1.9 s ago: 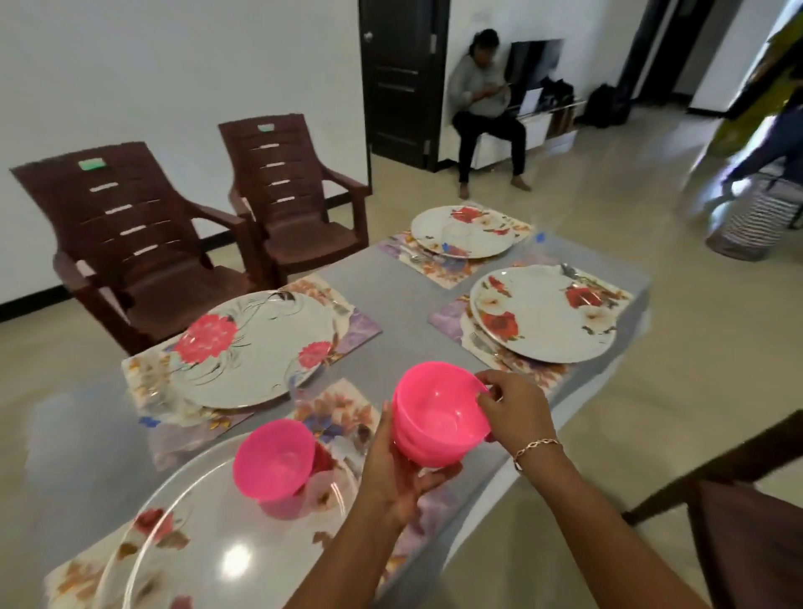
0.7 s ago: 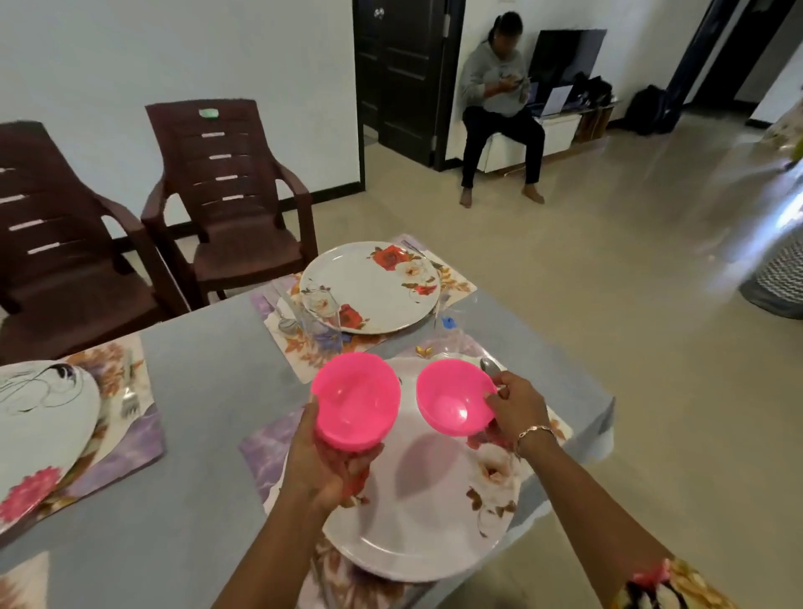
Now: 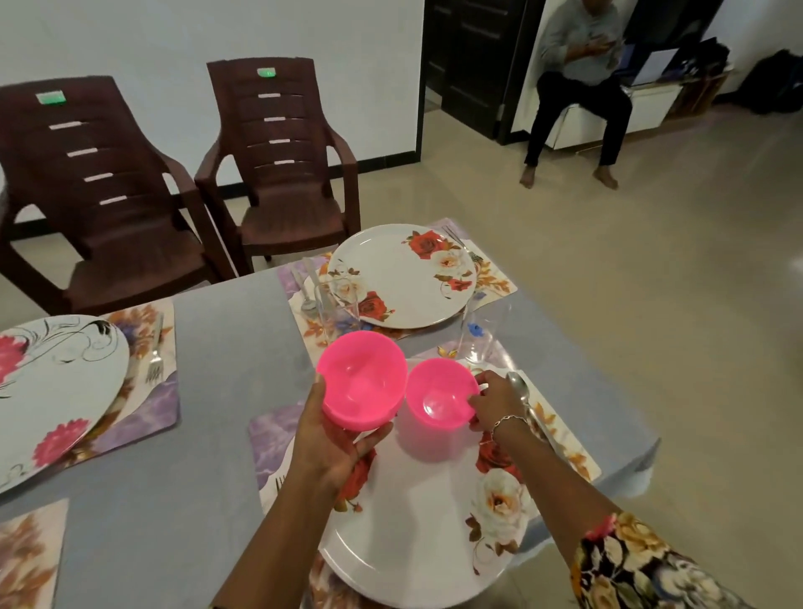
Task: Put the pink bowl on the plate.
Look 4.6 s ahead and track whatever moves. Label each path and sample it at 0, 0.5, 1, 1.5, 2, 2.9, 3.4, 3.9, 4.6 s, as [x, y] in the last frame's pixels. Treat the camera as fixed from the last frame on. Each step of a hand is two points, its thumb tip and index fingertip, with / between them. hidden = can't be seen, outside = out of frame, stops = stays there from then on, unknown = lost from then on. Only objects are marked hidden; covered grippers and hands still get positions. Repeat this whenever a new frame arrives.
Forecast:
pink plastic bowl: [361, 378] [494, 341] [719, 291] [688, 231] [631, 166] [489, 126] [412, 129] [387, 130] [381, 223]
pink plastic bowl: [361, 414] [486, 376] [699, 322] [679, 257] [634, 182] [500, 132] [422, 134] [392, 149] [447, 225]
left hand: [328, 373]/[349, 378] [450, 339]/[468, 343] [672, 288]/[667, 299] [647, 238]/[655, 242] [603, 174]/[606, 179] [472, 147]/[470, 148] [403, 159]/[395, 161] [400, 178]/[384, 183] [475, 235]/[460, 253]
right hand: [477, 401]/[471, 384] [538, 361]/[538, 365] [737, 312]/[734, 313] [693, 230]/[689, 232] [621, 167]/[616, 168] [476, 135]/[470, 131] [391, 148]/[386, 143] [356, 167]/[357, 164] [347, 258]/[349, 267]

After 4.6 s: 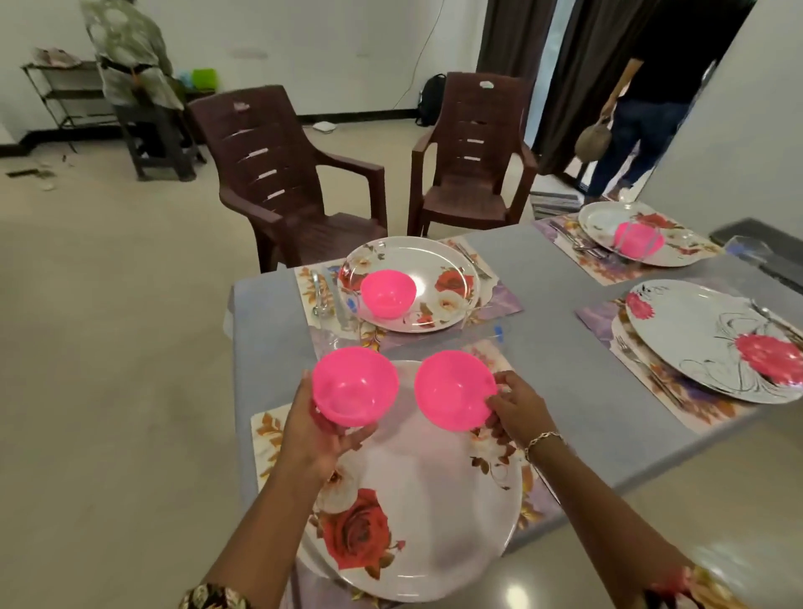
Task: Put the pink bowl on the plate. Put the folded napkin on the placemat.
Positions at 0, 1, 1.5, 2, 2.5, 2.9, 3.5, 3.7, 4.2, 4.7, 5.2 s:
pink plastic bowl: [455, 389] [502, 384] [526, 380] hidden hidden hidden hidden hidden hidden hidden hidden
pink plastic bowl: [355, 387] [454, 378] [711, 380] [793, 344] [744, 300] [720, 295] [724, 293] [724, 293] [724, 293] hidden hidden
left hand: [319, 370]/[343, 374] [416, 364]/[435, 364] [671, 360]/[684, 369] [752, 324]/[760, 341] [696, 296]/[690, 301] [694, 294]/[688, 301] [753, 273]/[758, 274] outside outside outside outside
right hand: [492, 401]/[485, 382] [515, 383]/[512, 385] [720, 374]/[718, 373] outside/[792, 344] [768, 305]/[753, 299] [744, 301]/[729, 297] [789, 291]/[780, 297] outside outside outside outside

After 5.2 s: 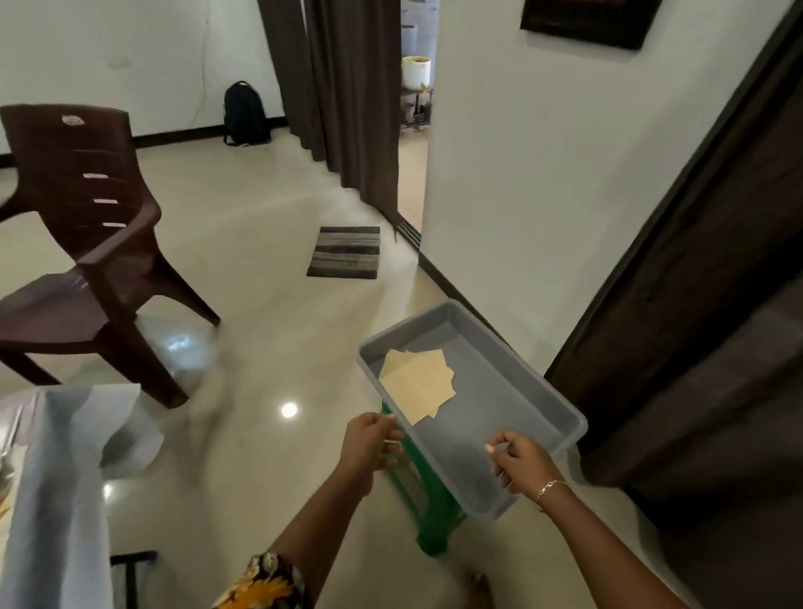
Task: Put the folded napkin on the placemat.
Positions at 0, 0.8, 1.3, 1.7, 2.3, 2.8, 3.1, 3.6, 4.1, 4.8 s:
beige paper napkin: [417, 383] [417, 383] [419, 386] [421, 383] [466, 298] [512, 275] [483, 290] [446, 293] stops
left hand: [392, 418]/[399, 426] [401, 354]/[398, 354] [408, 368]/[403, 364] [407, 365]/[407, 363] [423, 318]/[422, 322] [463, 255]/[486, 270] [433, 272]/[437, 265] [390, 282]/[382, 276] [386, 292]/[388, 282] [389, 285]/[394, 275]
right hand: [488, 448]/[489, 453] [451, 367]/[452, 371] [440, 378]/[437, 373] [432, 374]/[436, 367] [475, 292]/[466, 295] [543, 241]/[504, 249] [515, 269]/[507, 273] [490, 298]/[485, 273] [487, 281]/[489, 268] [488, 267]/[488, 256]

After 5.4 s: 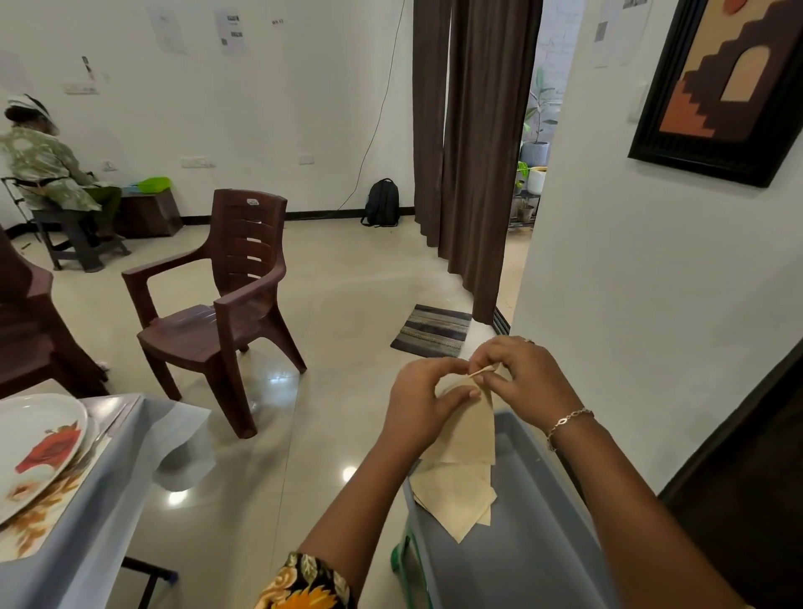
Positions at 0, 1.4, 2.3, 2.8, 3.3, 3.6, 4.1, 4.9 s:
beige paper napkin: [464, 424] [275, 489] outside outside outside outside outside outside
left hand: [485, 380]/[474, 363] [213, 529]/[222, 528] outside outside outside outside outside outside
right hand: [475, 367]/[467, 369] [281, 485]/[279, 480] outside outside outside outside outside outside

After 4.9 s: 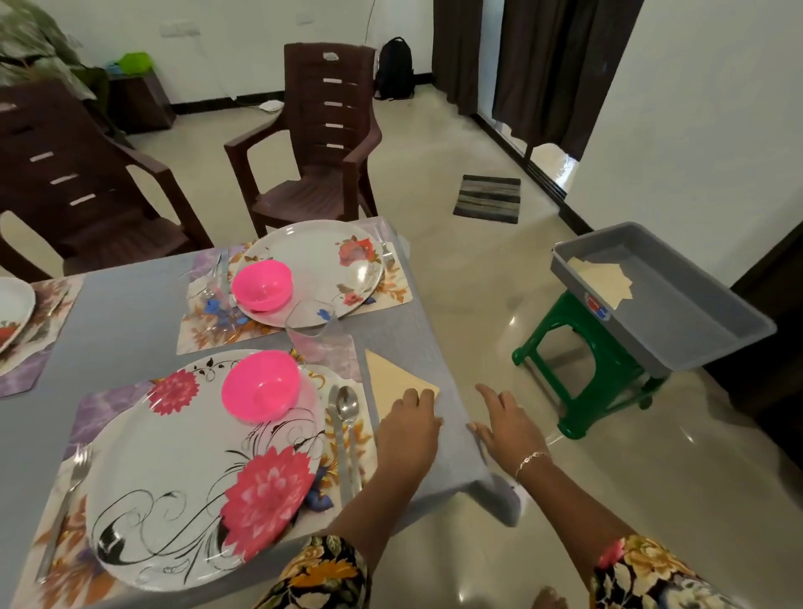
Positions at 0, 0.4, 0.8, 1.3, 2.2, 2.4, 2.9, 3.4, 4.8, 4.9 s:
beige paper napkin: [393, 383] [378, 397] stops
beige paper napkin: [604, 281] [604, 281] [604, 281] [604, 281] [600, 283] [599, 286] [606, 269] [608, 226] [455, 538] outside
left hand: [439, 406]/[429, 385] [577, 368]/[562, 358] [635, 313]/[623, 308] [603, 254]/[593, 252] [592, 266]/[576, 266] [589, 272]/[573, 272] [595, 255]/[591, 260] [608, 205]/[615, 200] outside outside
right hand: [468, 417]/[478, 379] [622, 387]/[622, 353] [699, 333]/[698, 314] [661, 270]/[663, 272] [627, 282]/[628, 279] [619, 280]/[624, 280] [632, 269]/[634, 265] [632, 227]/[624, 239] [460, 456]/[427, 435] [382, 537]/[351, 525]

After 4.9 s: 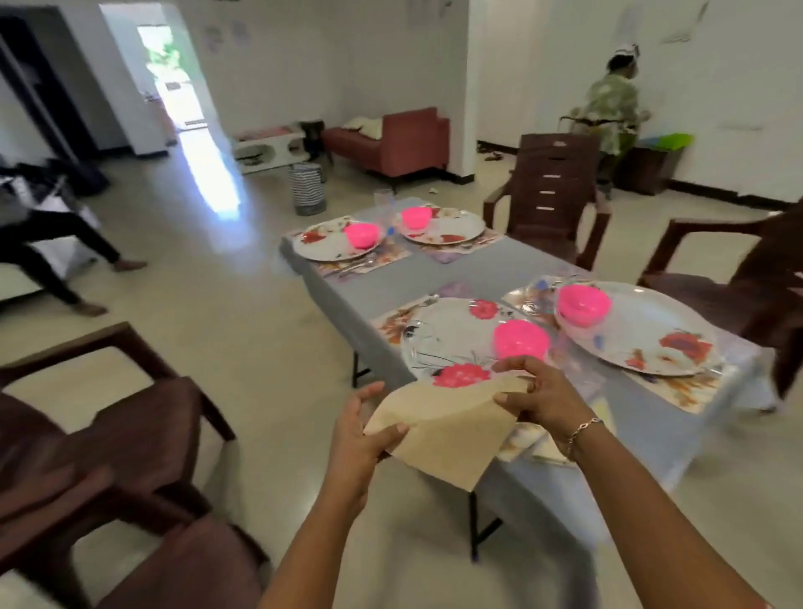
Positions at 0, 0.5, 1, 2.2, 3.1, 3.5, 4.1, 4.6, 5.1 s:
beige paper napkin: [449, 427] [268, 322] [278, 256] [254, 199] [254, 196] [264, 198] [262, 200] [286, 198] [334, 209]
left hand: [411, 430]/[389, 389] [234, 355]/[232, 341] [240, 277]/[240, 260] [240, 187]/[247, 192] [256, 178]/[252, 175] [256, 177]/[252, 172] [272, 180]/[271, 180] [298, 177]/[297, 176] [332, 202]/[334, 206]
right hand: [494, 404]/[492, 376] [312, 320]/[305, 300] [322, 248]/[306, 239] [261, 194]/[259, 193] [260, 186]/[258, 187] [287, 212]/[285, 212] [269, 188]/[278, 199] [289, 198]/[300, 207] [338, 209]/[338, 206]

